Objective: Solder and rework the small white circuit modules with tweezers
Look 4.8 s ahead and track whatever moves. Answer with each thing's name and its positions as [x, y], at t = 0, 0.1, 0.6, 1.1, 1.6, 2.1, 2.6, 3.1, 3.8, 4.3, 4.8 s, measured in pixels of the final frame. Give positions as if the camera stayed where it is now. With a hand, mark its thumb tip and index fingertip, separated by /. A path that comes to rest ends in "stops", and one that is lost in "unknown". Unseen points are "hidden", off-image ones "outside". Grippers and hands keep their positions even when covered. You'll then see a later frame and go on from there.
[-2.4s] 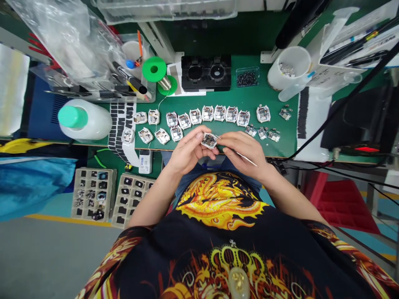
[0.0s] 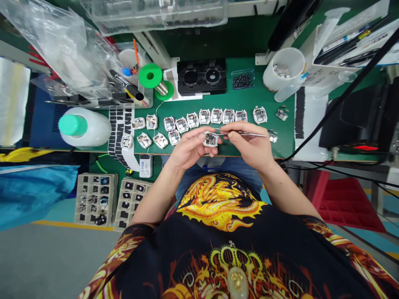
metal tweezers: [243, 134] [244, 133] [238, 140] [233, 155] [239, 151] [239, 148] [237, 152] [232, 156] [235, 153] [237, 153] [233, 158]
white circuit module: [211, 140] [212, 139] [210, 134] [209, 136] [206, 137] [206, 136] [207, 134] [207, 134] [206, 131] [209, 137] [211, 138]
small green circuit board: [211, 140] [212, 139] [210, 134] [209, 135] [206, 136] [206, 135] [207, 133] [207, 133] [206, 131] [209, 136] [213, 137]
left hand: [205, 134]/[215, 131] [207, 135]/[215, 131] [206, 129]/[213, 126] [203, 127]/[212, 127] [200, 128]/[210, 129] [199, 129]/[209, 128] [201, 128]/[209, 125] [201, 126]/[210, 126] [200, 123]/[208, 124] [203, 131]/[211, 128] [207, 131]/[214, 129]
right hand: [226, 133]/[222, 130] [225, 131]/[221, 130] [225, 135]/[218, 134] [220, 152]/[210, 148] [227, 151]/[219, 146] [225, 148]/[217, 148] [225, 151]/[216, 147] [221, 157]/[213, 151] [225, 155]/[217, 149] [225, 153]/[216, 151] [220, 157]/[212, 148]

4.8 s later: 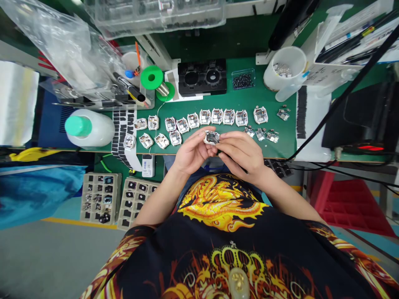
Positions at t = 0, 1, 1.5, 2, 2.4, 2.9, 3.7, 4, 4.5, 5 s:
metal tweezers: [233, 158] [231, 158] [245, 152] [233, 159] [255, 143] [252, 144] stops
white circuit module: [211, 138] [212, 139] [209, 139] [180, 131] [166, 123] [177, 107] stops
small green circuit board: [213, 137] [214, 139] [224, 131] [213, 138] stops
white circuit module: [175, 138] [175, 138] [175, 138] [175, 138] [175, 138] [175, 138] [175, 138] [175, 138] [182, 144] [183, 147]
left hand: [207, 132]/[214, 129] [207, 134]/[213, 132] [203, 133]/[211, 133] [169, 122]/[181, 123] [161, 114]/[165, 112] [173, 104]/[175, 97] [171, 140]/[169, 131] [176, 146]/[172, 135] [186, 152]/[180, 135] [187, 153]/[183, 143]
right hand: [220, 157]/[212, 148] [220, 156]/[213, 149] [234, 150]/[226, 140] [225, 157]/[218, 149] [246, 139]/[243, 130] [244, 139]/[241, 131] [243, 139]/[241, 131] [243, 139]/[240, 131] stops

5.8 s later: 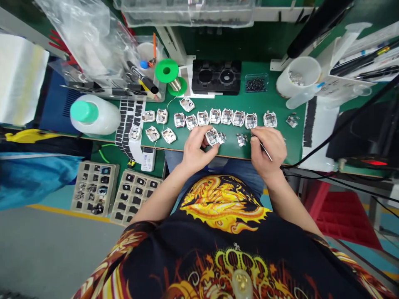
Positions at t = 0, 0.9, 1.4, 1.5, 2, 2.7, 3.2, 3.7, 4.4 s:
metal tweezers: [261, 145] [241, 146] [238, 147] [237, 147] [236, 147] stops
white circuit module: [213, 137] [205, 133] [207, 134] stops
left hand: [216, 144]/[214, 129] [208, 135]/[204, 124] [211, 135]/[207, 126] stops
right hand: [252, 139]/[249, 133] [228, 142]/[225, 138] [225, 143]/[222, 140] [224, 144]/[221, 140] [223, 143]/[220, 141] stops

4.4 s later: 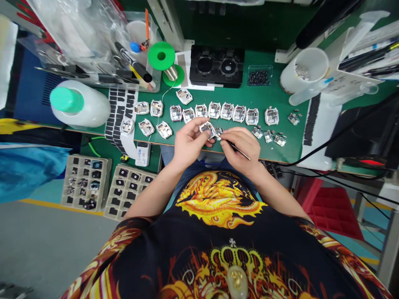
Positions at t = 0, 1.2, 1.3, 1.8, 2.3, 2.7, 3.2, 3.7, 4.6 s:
metal tweezers: [234, 147] [229, 151] [230, 150] [229, 151] [239, 150] [230, 152] [228, 156] [230, 154] [225, 157]
white circuit module: [208, 130] [208, 132] [208, 133] [207, 133] [205, 139] [207, 137] stops
left hand: [213, 132]/[209, 121] [213, 136]/[212, 123] [213, 136]/[212, 123] [211, 136]/[210, 123] [203, 146]/[209, 127] [210, 145]/[212, 126] [211, 144]/[211, 125] [211, 147]/[214, 128] [214, 148]/[212, 127]
right hand: [223, 142]/[218, 140] [219, 145]/[215, 139] [219, 145]/[215, 140] [218, 145]/[214, 140] [220, 147]/[217, 144] [219, 149]/[212, 143] stops

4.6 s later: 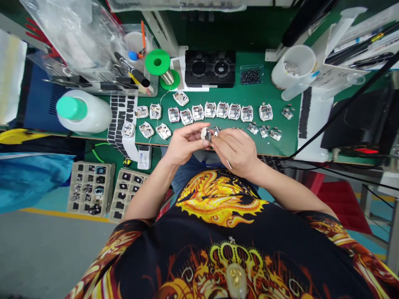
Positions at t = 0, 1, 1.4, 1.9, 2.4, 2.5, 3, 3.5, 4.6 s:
metal tweezers: [223, 154] [225, 150] [227, 151] [237, 143] [233, 148] [236, 144] [232, 149] [237, 143] [242, 137]
left hand: [211, 145]/[208, 125] [208, 135]/[207, 120] [205, 132]/[208, 120] [203, 135]/[209, 122] [211, 138]/[211, 121] [210, 138]/[211, 122] [214, 141]/[213, 123] [207, 137]/[210, 122] [207, 136]/[211, 124]
right hand: [214, 146]/[208, 140] [217, 145]/[208, 139] [218, 147]/[211, 141] [222, 139]/[217, 137] [221, 141]/[214, 139] [222, 139]/[216, 137] [221, 142]/[213, 141] [224, 139]/[218, 137] [230, 134]/[226, 132]

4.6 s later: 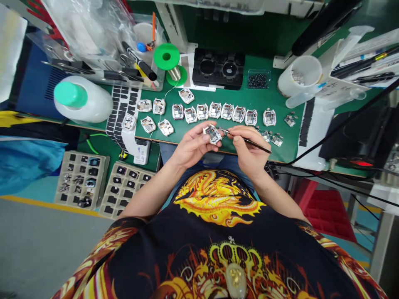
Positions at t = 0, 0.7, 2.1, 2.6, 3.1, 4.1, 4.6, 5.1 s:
metal tweezers: [247, 140] [239, 157] [251, 138] [251, 138] [243, 146] [232, 156] [229, 155] [227, 155]
white circuit module: [213, 134] [214, 134] [197, 133] [197, 133] [196, 134] [195, 136] [204, 141] [205, 141]
right hand: [234, 136]/[231, 134] [226, 149]/[220, 144] [240, 132]/[237, 128] [240, 133]/[236, 129] [232, 140]/[228, 135] [222, 155]/[217, 151] [219, 153]/[211, 152] [219, 151]/[210, 151]

